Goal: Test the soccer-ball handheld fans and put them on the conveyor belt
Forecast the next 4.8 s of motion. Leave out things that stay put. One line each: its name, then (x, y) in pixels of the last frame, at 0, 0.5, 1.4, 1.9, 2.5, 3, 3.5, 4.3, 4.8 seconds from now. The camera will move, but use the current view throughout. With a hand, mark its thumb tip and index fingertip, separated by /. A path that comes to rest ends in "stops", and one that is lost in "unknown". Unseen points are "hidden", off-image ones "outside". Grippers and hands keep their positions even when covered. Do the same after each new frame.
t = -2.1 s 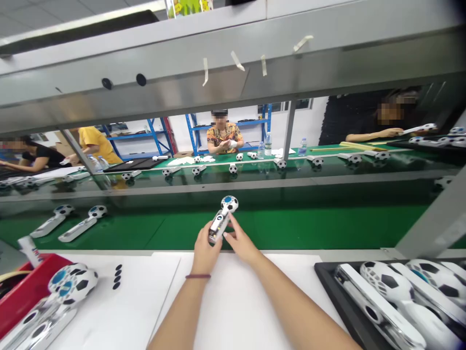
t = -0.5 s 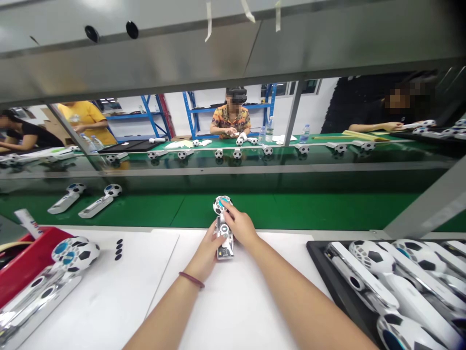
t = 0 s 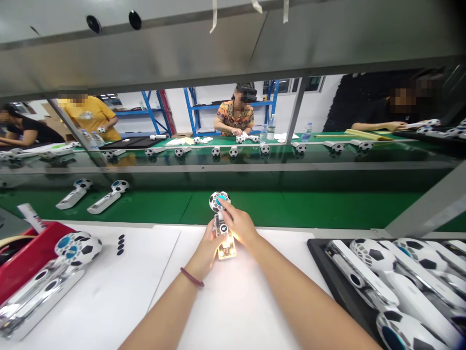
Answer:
soccer-ball handheld fan: (223, 226) (223, 226) (223, 226) (224, 226) (233, 227) (253, 201) (291, 153) (289, 180) (289, 180)
soccer-ball handheld fan: (108, 196) (108, 196) (108, 196) (108, 196) (108, 196) (108, 196) (108, 196) (168, 194) (217, 196)
left hand: (229, 232)/(222, 217) (228, 232)/(222, 217) (228, 236)/(222, 217) (229, 235)/(224, 217) (237, 242)/(233, 217) (216, 223)/(220, 224) (200, 214)/(207, 213) (168, 210)/(164, 201) (218, 214)/(216, 209)
right hand: (224, 214)/(217, 201) (225, 214)/(218, 202) (224, 214)/(218, 202) (222, 211)/(221, 205) (228, 219)/(217, 217) unknown

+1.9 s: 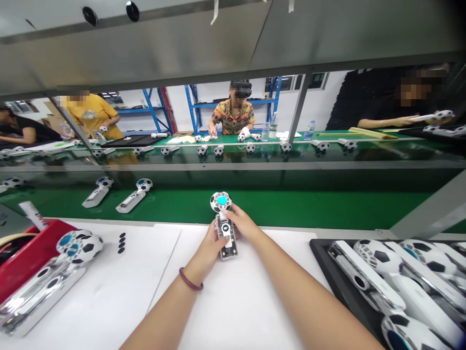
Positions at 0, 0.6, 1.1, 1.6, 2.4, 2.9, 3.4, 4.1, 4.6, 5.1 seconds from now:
soccer-ball handheld fan: (225, 225) (234, 226) (255, 200) (296, 150) (293, 178) stops
soccer-ball handheld fan: (135, 195) (135, 195) (135, 195) (135, 195) (168, 192) (217, 195) (243, 201) (236, 210) stops
left hand: (230, 234)/(225, 216) (238, 241)/(234, 216) (217, 222)/(221, 223) (201, 213)/(207, 212) (169, 209)/(165, 199) (219, 212)/(217, 207) (248, 224)/(240, 208) (243, 219)/(237, 209) (246, 218)/(236, 209) (244, 219)/(233, 205)
right hand: (223, 210)/(222, 203) (229, 218)/(218, 216) unknown

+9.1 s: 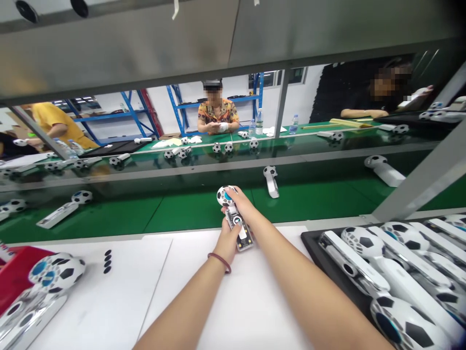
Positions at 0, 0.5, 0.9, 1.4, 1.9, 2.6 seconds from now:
right hand: (224, 187)/(225, 190) (230, 193)/(228, 193) (228, 208)/(220, 208) (228, 207)/(223, 209) stops

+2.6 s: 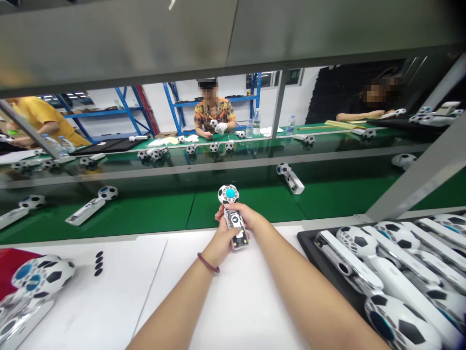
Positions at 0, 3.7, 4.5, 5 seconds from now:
soccer-ball handheld fan: (234, 216) (286, 177) stops
soccer-ball handheld fan: (92, 205) (92, 205) (174, 196) (221, 215)
right hand: (225, 207)/(221, 210) (249, 185)/(246, 140) (238, 193)/(232, 146) (228, 183)/(232, 171)

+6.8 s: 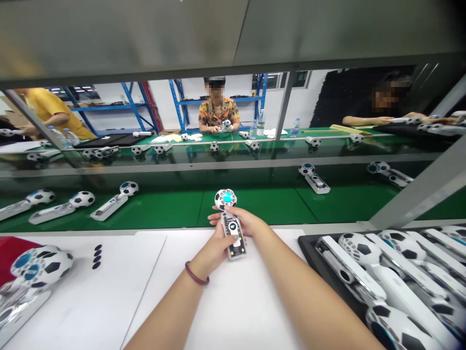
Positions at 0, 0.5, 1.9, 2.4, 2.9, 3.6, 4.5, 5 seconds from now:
soccer-ball handheld fan: (231, 224) (230, 224) hidden hidden (281, 158) (290, 184) stops
soccer-ball handheld fan: (116, 201) (116, 201) (116, 201) (116, 201) (116, 201) (172, 197) (230, 209) (229, 216)
left hand: (241, 233)/(232, 212) (240, 237)/(233, 217) (214, 214)/(218, 215) (217, 216)/(220, 216) (186, 212)/(187, 204) (173, 211)/(168, 207) (232, 223)/(228, 216) (234, 224)/(231, 217)

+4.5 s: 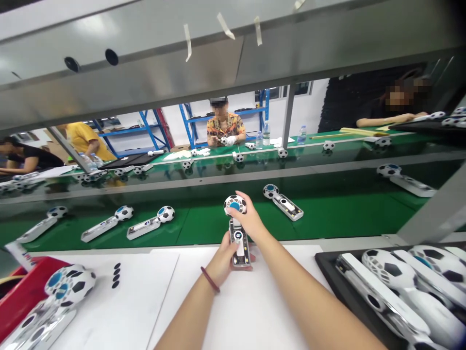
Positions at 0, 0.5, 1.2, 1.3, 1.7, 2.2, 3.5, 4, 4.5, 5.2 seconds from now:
soccer-ball handheld fan: (238, 230) (238, 236) (238, 237) (237, 238) (238, 239) (238, 238) (229, 226) (245, 220) (262, 213) (262, 213)
soccer-ball handheld fan: (151, 223) (151, 223) (151, 223) (151, 223) (151, 223) (151, 223) (151, 223) (209, 222) (215, 222) (241, 220)
left hand: (243, 241)/(238, 233) (245, 241)/(242, 233) (244, 241)/(241, 234) (244, 243)/(240, 232) (245, 244)/(242, 231) (246, 251)/(241, 231) (233, 242)/(233, 225) (197, 225)/(194, 218) (218, 234)/(213, 227) (227, 226)/(228, 215)
right hand: (228, 209)/(237, 192) (230, 218)/(231, 211) (231, 223)/(227, 222) (231, 223)/(227, 222) (231, 223)/(227, 223) (231, 223)/(227, 223) (228, 217)/(229, 212) unknown

